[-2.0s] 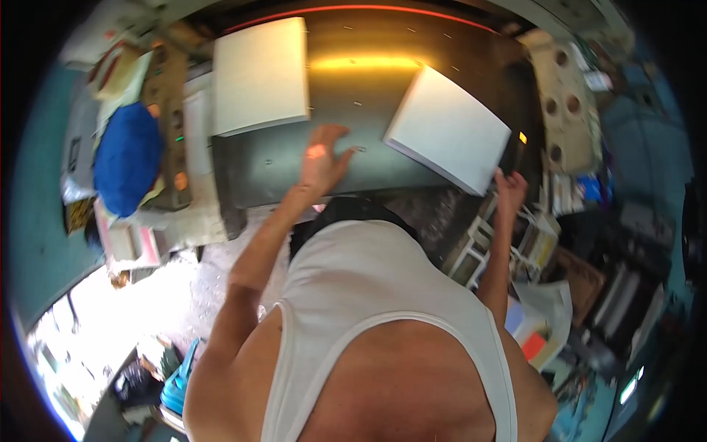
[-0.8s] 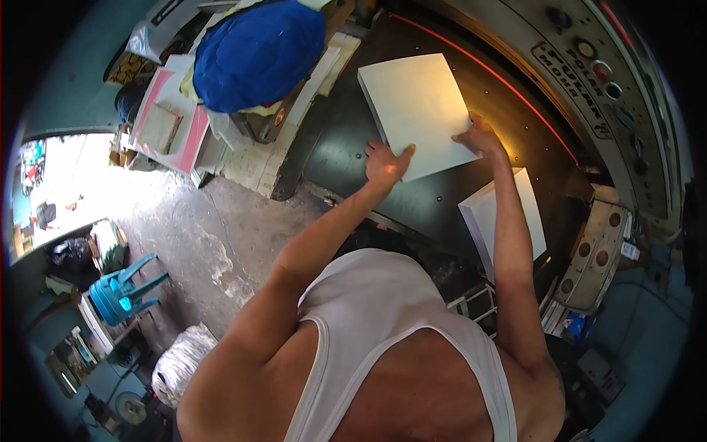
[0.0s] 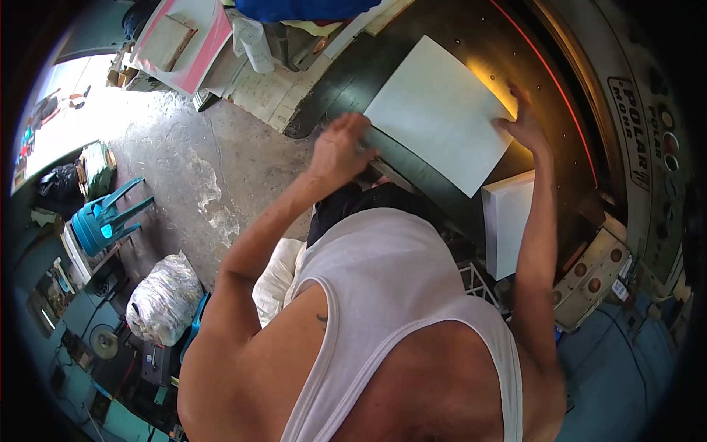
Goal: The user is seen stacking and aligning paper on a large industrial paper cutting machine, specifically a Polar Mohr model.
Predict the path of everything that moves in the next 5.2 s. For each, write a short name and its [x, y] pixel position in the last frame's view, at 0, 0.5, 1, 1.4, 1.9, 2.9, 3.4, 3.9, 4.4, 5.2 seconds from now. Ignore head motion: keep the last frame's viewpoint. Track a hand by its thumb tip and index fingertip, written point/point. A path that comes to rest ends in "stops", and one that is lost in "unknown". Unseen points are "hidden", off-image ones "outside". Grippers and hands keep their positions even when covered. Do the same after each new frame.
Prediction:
thick stack of printed paper forms: [441, 114] [441, 116] [440, 117] [440, 116] [446, 116] [447, 127] [447, 127] [448, 127] [448, 128] [446, 118]
left hand: [374, 154]/[367, 132] [372, 146]/[368, 104] [371, 135]/[371, 107] [370, 135]/[370, 108] [367, 132]/[370, 106] [367, 125]/[369, 100] [372, 121]/[374, 94] [374, 122]/[375, 93] [387, 157]/[392, 149] [375, 147]/[366, 100]
right hand: [494, 119]/[505, 81] [477, 159]/[496, 157] [468, 159]/[494, 156] [464, 161]/[495, 156] [459, 165]/[500, 161] [452, 177]/[496, 162] [458, 171]/[490, 155] [458, 172]/[484, 156] [458, 178]/[481, 162] [464, 186]/[489, 176]

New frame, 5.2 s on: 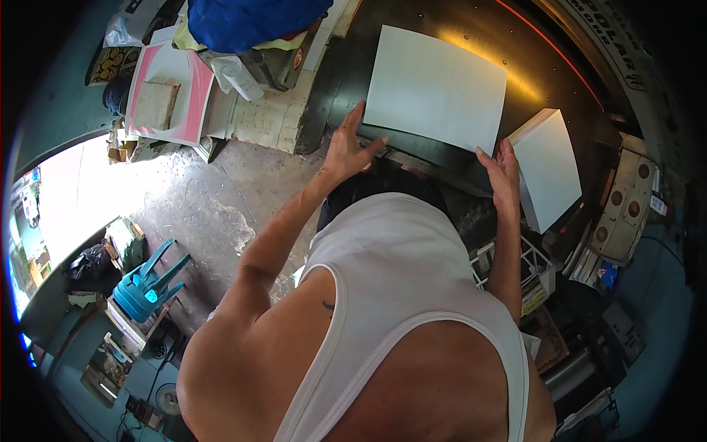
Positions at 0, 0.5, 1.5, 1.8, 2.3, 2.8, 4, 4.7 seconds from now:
left hand: [383, 140]/[359, 99] [379, 133]/[365, 100] [371, 110]/[356, 89] [379, 97]/[366, 78] [379, 98]/[366, 81] [381, 97]/[364, 78] [382, 132]/[367, 95] [380, 129]/[365, 96]
right hand: [479, 150]/[499, 133] [467, 148]/[490, 131] [475, 143]/[498, 127] [472, 131]/[504, 120] [468, 132]/[501, 120] [468, 131]/[501, 120] [469, 141]/[496, 126] [476, 135]/[494, 126]

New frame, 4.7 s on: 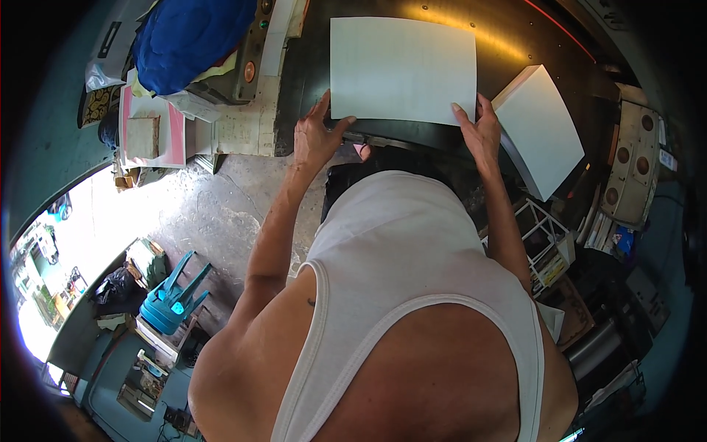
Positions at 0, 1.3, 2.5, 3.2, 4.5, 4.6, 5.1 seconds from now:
thick stack of printed paper forms: [403, 70] [404, 69] [403, 69] [403, 70] [383, 70] [397, 69] [405, 70]
blank white sheet of paper: hidden hidden hidden hidden [449, 63] [491, 68] [540, 127]
left hand: [351, 118]/[330, 89] [355, 119]/[316, 83] [346, 94]/[329, 77] [346, 95]/[329, 78] [337, 93]/[330, 79] [339, 93]/[329, 78] [346, 103]/[327, 83]
right hand: [455, 106]/[475, 93] [460, 88]/[498, 73] [454, 87]/[477, 77] [457, 91]/[474, 81] [518, 87]/[518, 89] [550, 102]/[550, 104] [575, 168]/[578, 172]

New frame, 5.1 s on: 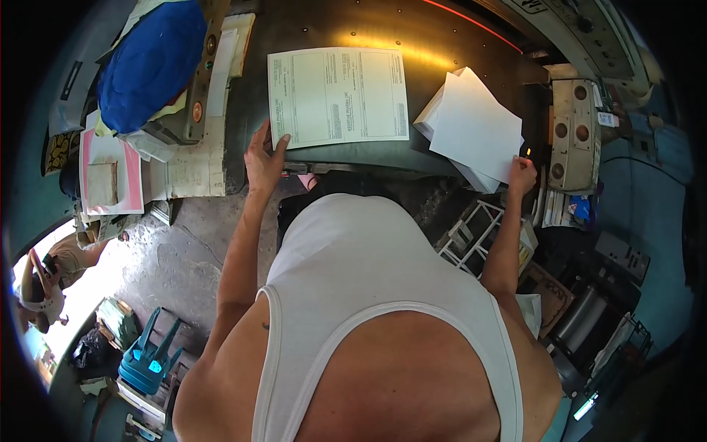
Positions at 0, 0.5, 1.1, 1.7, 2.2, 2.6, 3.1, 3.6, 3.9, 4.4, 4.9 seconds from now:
thick stack of printed paper forms: [338, 96] [335, 98] [335, 93] [332, 91] [333, 92] [334, 94] [331, 94] [354, 56] [365, 36] [370, 13] [352, 4]
left hand: [287, 135]/[268, 118] [294, 158]/[266, 131] [286, 146]/[274, 140] [276, 72]/[267, 84] [279, 68]/[273, 84] [266, 134]/[254, 147] [278, 133]/[271, 139] [295, 45]/[277, 41] [324, 14]/[291, 12] [339, 34]/[317, 30] [317, 27]/[299, 26]
right hand: [516, 156]/[520, 159] [389, 151]/[409, 105] [396, 133]/[400, 101] [383, 65]/[382, 70] [379, 80]/[380, 80] [383, 87]/[380, 88] [381, 87]/[380, 86] [388, 85]/[392, 81] [382, 69]/[394, 69] [400, 57]/[434, 62] [376, 39]/[381, 39]

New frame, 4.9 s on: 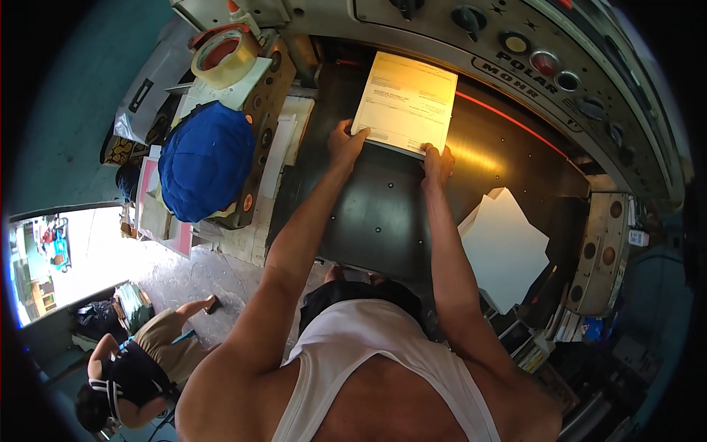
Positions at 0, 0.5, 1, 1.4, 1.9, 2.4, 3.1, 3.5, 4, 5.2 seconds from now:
thick stack of printed paper forms: [407, 104] [375, 86] [374, 85] [373, 85] [372, 84] [375, 85] [373, 84] [373, 83] [383, 86] [388, 87]
left hand: [370, 127]/[355, 120] [340, 106]/[329, 105] [357, 84]/[354, 102] [351, 93]/[345, 108] [346, 92]/[342, 101] [347, 104]/[338, 112] [358, 96]/[348, 107] [352, 93]/[348, 96] [366, 101]/[356, 100] [387, 104]/[366, 87]
right hand: [425, 145]/[431, 142] [398, 117]/[408, 113] [398, 114]/[406, 115] [397, 102]/[402, 105] [400, 95]/[404, 102] [398, 103]/[403, 101] [398, 99]/[396, 98] [403, 105]/[405, 104] [412, 108]/[414, 107] [442, 315]/[455, 302]

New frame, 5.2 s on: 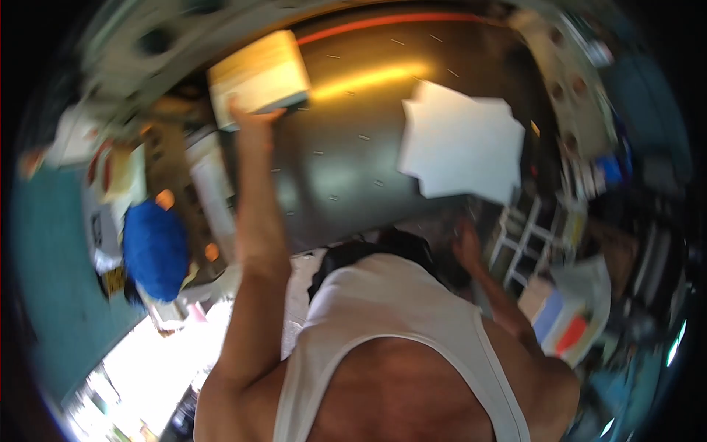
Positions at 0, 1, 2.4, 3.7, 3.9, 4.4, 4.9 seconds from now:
left hand: [264, 93]/[245, 91] [232, 97]/[243, 93] [236, 79]/[239, 78] [239, 78]/[242, 82] [240, 79]/[242, 81] [238, 77]/[242, 79] [242, 75]/[253, 81]
right hand: [453, 235]/[458, 217] [459, 212]/[461, 209] [455, 214]/[463, 203] [463, 229]/[464, 200] [460, 229]/[465, 200] [454, 224]/[463, 201] [445, 218]/[461, 192]

